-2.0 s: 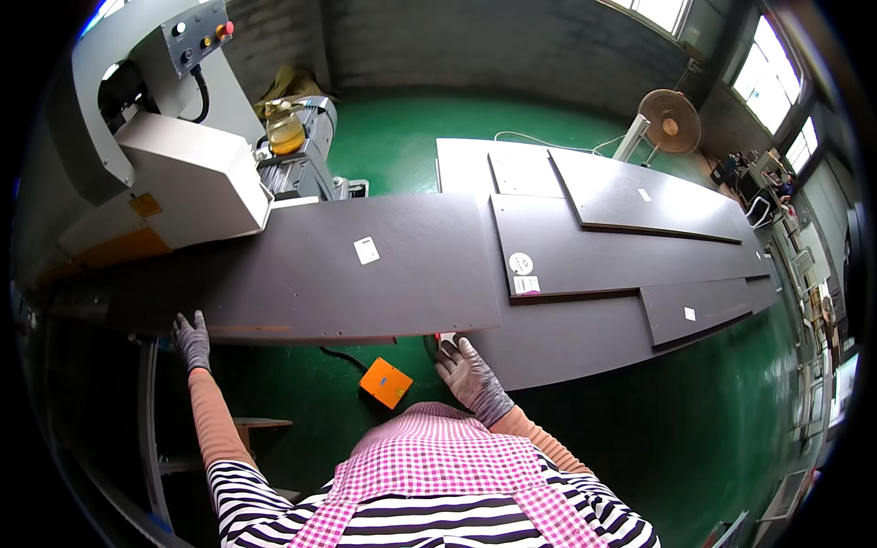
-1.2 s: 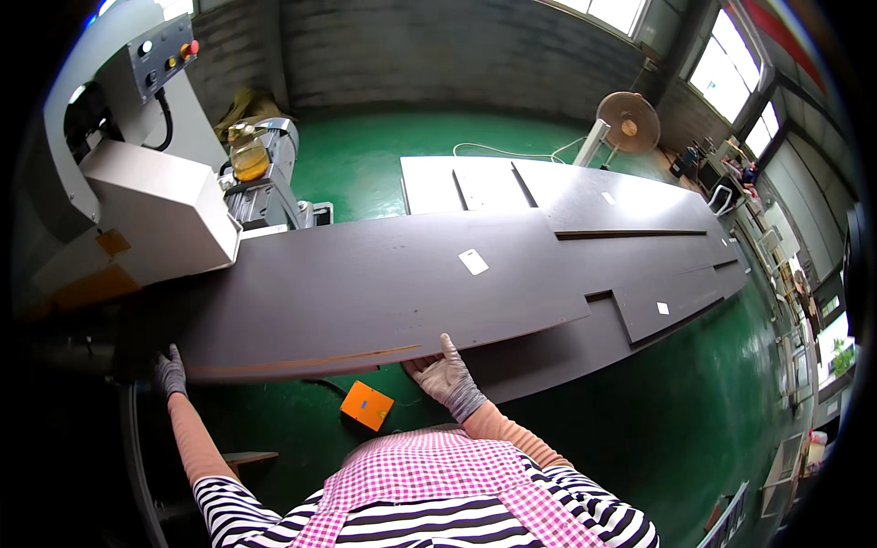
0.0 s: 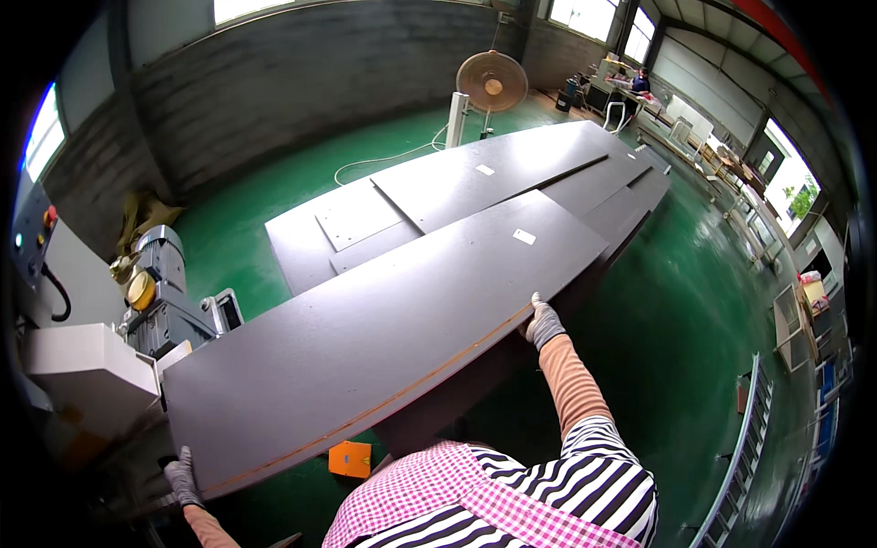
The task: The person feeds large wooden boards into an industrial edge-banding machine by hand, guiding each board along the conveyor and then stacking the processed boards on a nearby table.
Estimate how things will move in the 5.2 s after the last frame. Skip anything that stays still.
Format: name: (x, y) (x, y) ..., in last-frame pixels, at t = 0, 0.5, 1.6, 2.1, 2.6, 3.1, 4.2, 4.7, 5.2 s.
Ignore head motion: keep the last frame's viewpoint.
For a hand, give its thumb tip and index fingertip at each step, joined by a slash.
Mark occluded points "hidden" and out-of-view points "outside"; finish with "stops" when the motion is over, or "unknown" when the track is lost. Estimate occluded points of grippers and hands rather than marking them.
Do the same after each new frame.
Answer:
long dark board with orange stripe: (391, 336) (523, 242) (583, 203) (545, 228) (521, 270) stops
left hand: (188, 444)/(190, 457) (297, 405)/(296, 425) (500, 344)/(489, 308) (477, 371)/(466, 349) (386, 426)/(374, 418) (338, 472)/(339, 464) (267, 458)/(271, 426) (314, 487)/(313, 472) (288, 502)/(290, 492)
right hand: (538, 295)/(533, 301) (589, 271)/(588, 276) (571, 253)/(584, 245) (559, 270)/(569, 259) (435, 332)/(430, 330) (380, 447)/(377, 448) (382, 510)/(379, 510) (379, 499)/(378, 498) (375, 497)/(376, 496)

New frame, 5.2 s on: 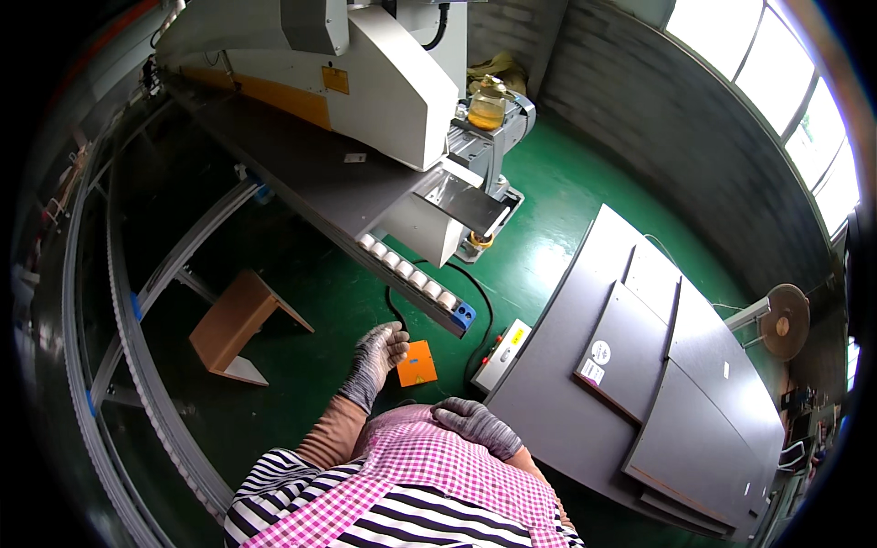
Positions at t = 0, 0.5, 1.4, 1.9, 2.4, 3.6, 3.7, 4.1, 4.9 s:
long plain dark board: (281, 144) (281, 144) (374, 199) (464, 240) (507, 266) (578, 332) (594, 338) (641, 359) (740, 378)
left hand: (387, 327)/(397, 326) (359, 297)/(351, 275) (388, 281)/(377, 246) (406, 289)/(398, 255) (418, 307)/(411, 275) (333, 183)/(318, 177) (346, 185)/(334, 183) (396, 222)/(385, 223) (612, 339)/(618, 296)
right hand: (440, 413)/(435, 412) (451, 390)/(449, 376) (503, 370)/(491, 367) (538, 377)/(523, 362) (610, 415)/(598, 400) (579, 384)/(569, 377) (595, 398)/(584, 390) (659, 428)/(649, 421) (696, 388)/(706, 390)

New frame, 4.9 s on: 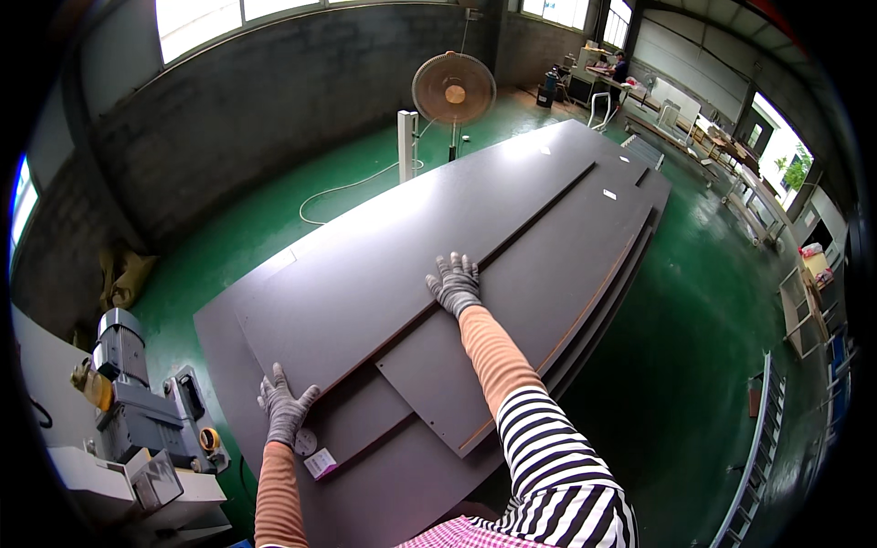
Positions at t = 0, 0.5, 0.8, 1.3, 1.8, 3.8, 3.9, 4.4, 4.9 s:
long plain dark board: (425, 240) (459, 207) (449, 217) (424, 228) (405, 239) (346, 325) stops
left hand: (314, 394)/(271, 367) (340, 366)/(297, 326) (336, 358)/(296, 319) (345, 356)/(301, 323) (348, 353)/(305, 323) outside outside outside outside
right hand: (429, 278)/(442, 258) (446, 250)/(458, 233) (443, 247)/(457, 229) unknown

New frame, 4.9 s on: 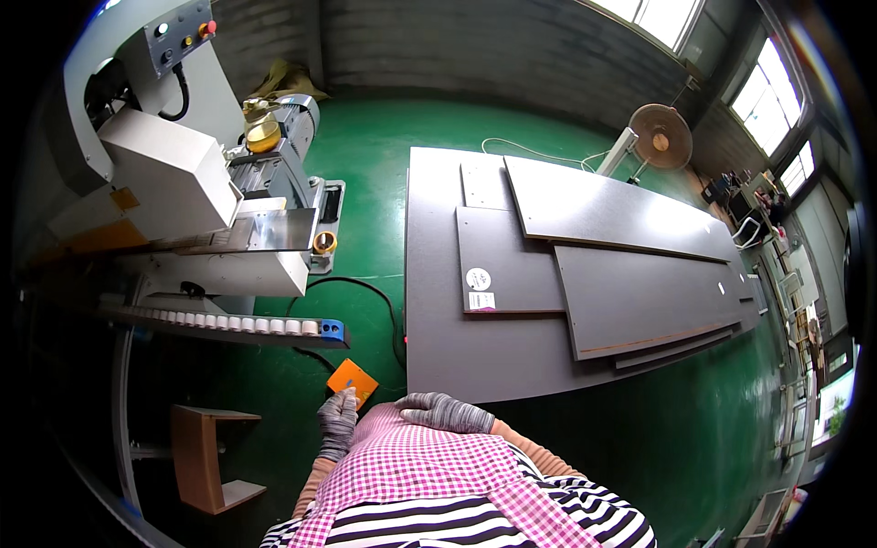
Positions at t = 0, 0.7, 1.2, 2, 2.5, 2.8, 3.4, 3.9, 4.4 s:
long dark board with orange stripe: hidden (60, 309) (60, 309) (60, 309) (60, 309) (161, 287) (184, 289) (203, 291) (267, 284)
left hand: (350, 396)/(354, 392) (328, 393)/(323, 385) (294, 396)/(278, 384) (252, 385)/(233, 372) (242, 361)/(220, 346) (248, 346)/(221, 327) unknown
right hand: (405, 413)/(399, 407) (401, 410)/(395, 410) (402, 402)/(396, 402) (400, 390)/(394, 385) (394, 387)/(384, 378) (395, 371)/(384, 362) (412, 361)/(396, 352) (427, 356)/(410, 339) (453, 345)/(438, 334)

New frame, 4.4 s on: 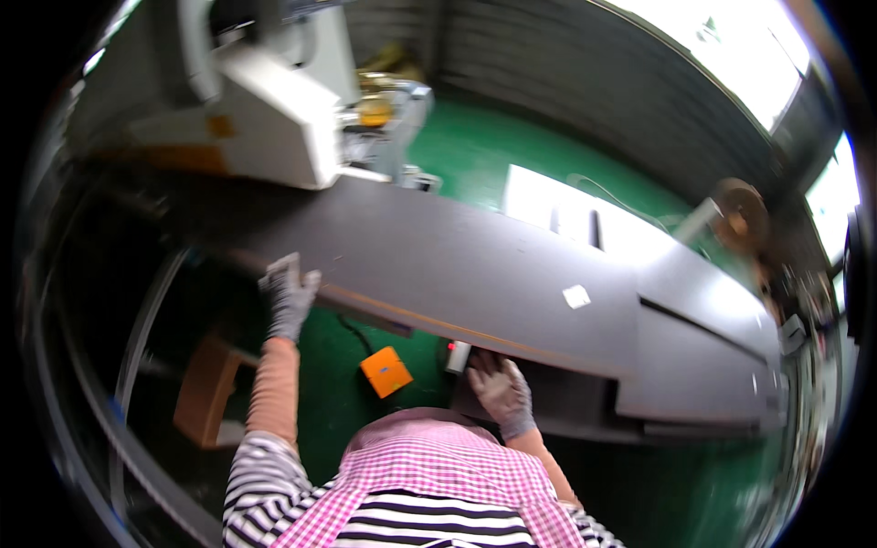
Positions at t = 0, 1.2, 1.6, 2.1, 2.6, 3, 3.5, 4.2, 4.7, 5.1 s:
long dark board with orange stripe: (370, 253) (521, 298) (557, 322) (652, 358) (717, 380) (729, 374) (732, 362) (705, 356) (735, 373) (729, 374)
left hand: (316, 277)/(297, 255) (252, 230)/(233, 226) (269, 238)/(267, 247) (364, 273)/(360, 275) (528, 367)/(528, 359) (572, 354)/(568, 352) (585, 355)/(580, 356) (577, 408)/(569, 403) (501, 384)/(503, 380) (497, 387)/(500, 384)
right hand: (512, 363)/(500, 349) (497, 334)/(489, 333) (553, 385)/(548, 381) (636, 411)/(631, 414) (637, 400)/(657, 405) (663, 388)/(679, 393) (671, 388)/(686, 392) (674, 389)/(687, 393) (627, 392)/(643, 394) (630, 395)/(644, 393)

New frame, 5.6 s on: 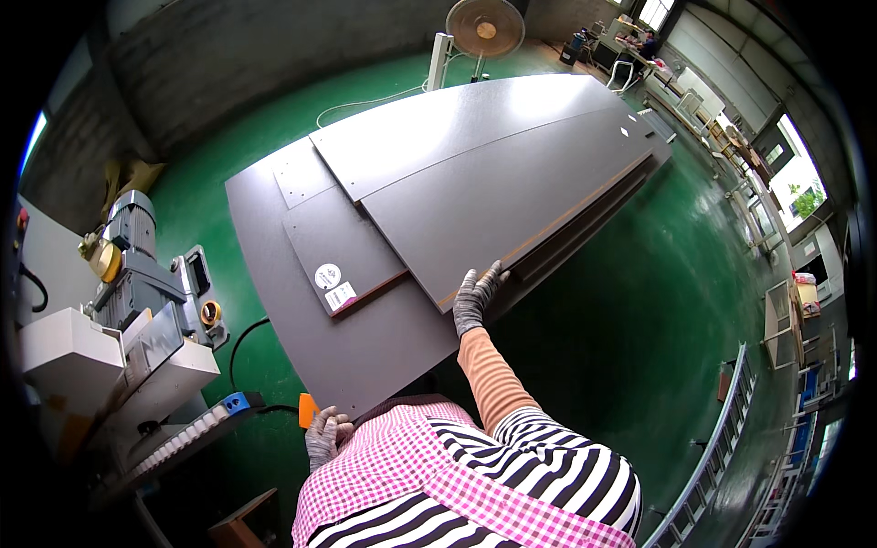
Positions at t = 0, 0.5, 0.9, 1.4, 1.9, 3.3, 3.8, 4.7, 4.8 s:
long dark board with orange stripe: (510, 196) (509, 199) (447, 188) stops
left hand: (333, 418)/(333, 410) (327, 410)/(330, 401) (334, 424)/(335, 414) (277, 460)/(273, 453) (277, 471)/(271, 465) outside outside outside outside
right hand: (472, 272)/(501, 262) (470, 268)/(496, 258) (493, 271)/(506, 257) (362, 294)/(353, 284) (325, 397)/(321, 386) (404, 532)/(392, 528) (405, 530)/(396, 523) (417, 539)/(407, 525) (411, 546)/(400, 531)

